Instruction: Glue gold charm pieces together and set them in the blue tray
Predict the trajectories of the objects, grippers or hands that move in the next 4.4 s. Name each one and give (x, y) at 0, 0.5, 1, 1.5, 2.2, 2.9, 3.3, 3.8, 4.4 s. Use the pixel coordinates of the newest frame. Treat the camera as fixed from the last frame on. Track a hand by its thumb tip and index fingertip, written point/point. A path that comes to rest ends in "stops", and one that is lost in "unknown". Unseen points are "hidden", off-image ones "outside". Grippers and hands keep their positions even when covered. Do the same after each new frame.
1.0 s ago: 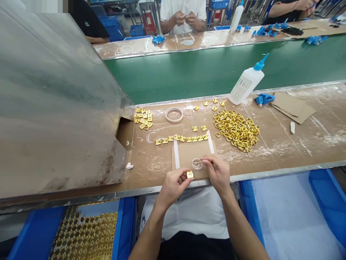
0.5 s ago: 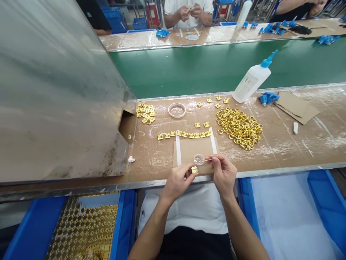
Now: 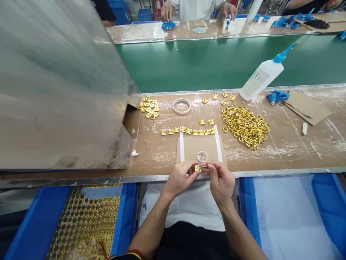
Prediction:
thin glue applicator stick: (204, 168) (202, 168) (201, 168) (201, 168) (201, 167) (202, 167) (205, 154) (206, 155) (203, 168)
right hand: (210, 164)/(204, 165) (205, 165)/(200, 165) (205, 165)/(200, 165) (205, 165)/(200, 165) (205, 165)/(200, 166) (208, 165)/(202, 167) (209, 154)/(204, 155) (212, 153)/(207, 155) (212, 165)/(207, 166)

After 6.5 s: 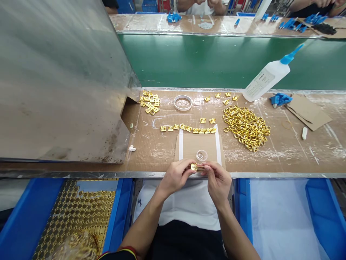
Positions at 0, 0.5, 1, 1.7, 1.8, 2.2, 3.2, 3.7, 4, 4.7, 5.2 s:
thin glue applicator stick: (201, 167) (201, 167) (200, 167) (200, 165) (204, 165) (203, 152) (200, 167) stops
right hand: (205, 164)/(200, 165) (206, 164)/(201, 165) (206, 163)/(200, 166) (207, 162)/(202, 164) (211, 161)/(205, 162) (205, 151)/(200, 154) (205, 166)/(200, 166) stops

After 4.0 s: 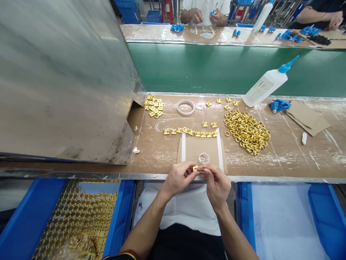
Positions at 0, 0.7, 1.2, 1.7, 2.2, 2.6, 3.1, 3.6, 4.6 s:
thin glue applicator stick: (201, 170) (200, 169) (201, 168) (200, 169) (200, 169) (200, 169) (208, 159) (203, 156) (200, 170)
right hand: (206, 168)/(201, 168) (205, 168)/(200, 168) (207, 167)/(200, 168) (205, 168)/(198, 169) (205, 168)/(197, 169) (205, 168)/(198, 169) (213, 159)/(209, 160) (206, 155)/(201, 156) (206, 170)/(200, 169)

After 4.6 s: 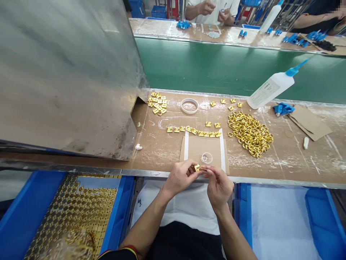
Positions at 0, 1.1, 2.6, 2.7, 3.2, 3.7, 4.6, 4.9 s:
thin glue applicator stick: (203, 170) (202, 169) (203, 169) (203, 169) (202, 170) (202, 170) (202, 169) (208, 164)

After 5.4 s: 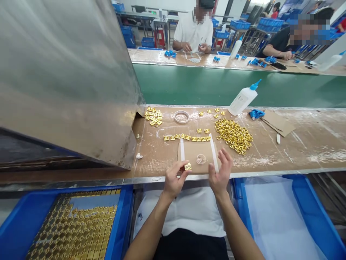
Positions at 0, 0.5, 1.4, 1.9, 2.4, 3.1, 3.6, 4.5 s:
square gold charm piece: (188, 167) (185, 196) outside outside outside (89, 225) (159, 190) (165, 180)
gold ring charm piece: hidden hidden hidden hidden hidden (108, 212) (176, 186) (171, 178)
left hand: (189, 170)/(189, 164) (190, 203)/(188, 190) outside/(25, 253) unknown
right hand: (210, 163)/(212, 153) (188, 195)/(187, 202) outside unknown

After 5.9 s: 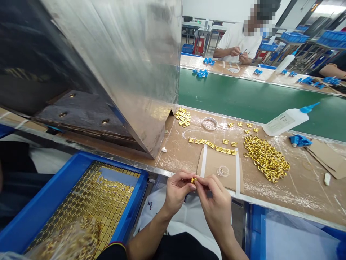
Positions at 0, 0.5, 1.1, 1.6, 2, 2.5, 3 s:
square gold charm piece: (193, 180) (188, 181) (181, 177) (181, 180) (183, 181) (185, 181) (188, 183)
gold ring charm piece: (195, 180) (190, 180) (184, 177) (184, 182) (186, 182) (189, 182) (192, 183)
left hand: (196, 185)/(194, 177) (188, 189)/(188, 178) (180, 181)/(183, 176) (180, 179)/(185, 183) (180, 180)/(188, 180) (184, 178)/(187, 186) (187, 178)/(190, 186)
right hand: (197, 180)/(194, 182) (192, 181)/(190, 184) (187, 178)/(182, 179) (189, 182)/(181, 177) (194, 183)/(183, 176) (194, 185)/(188, 180) (196, 186)/(192, 188)

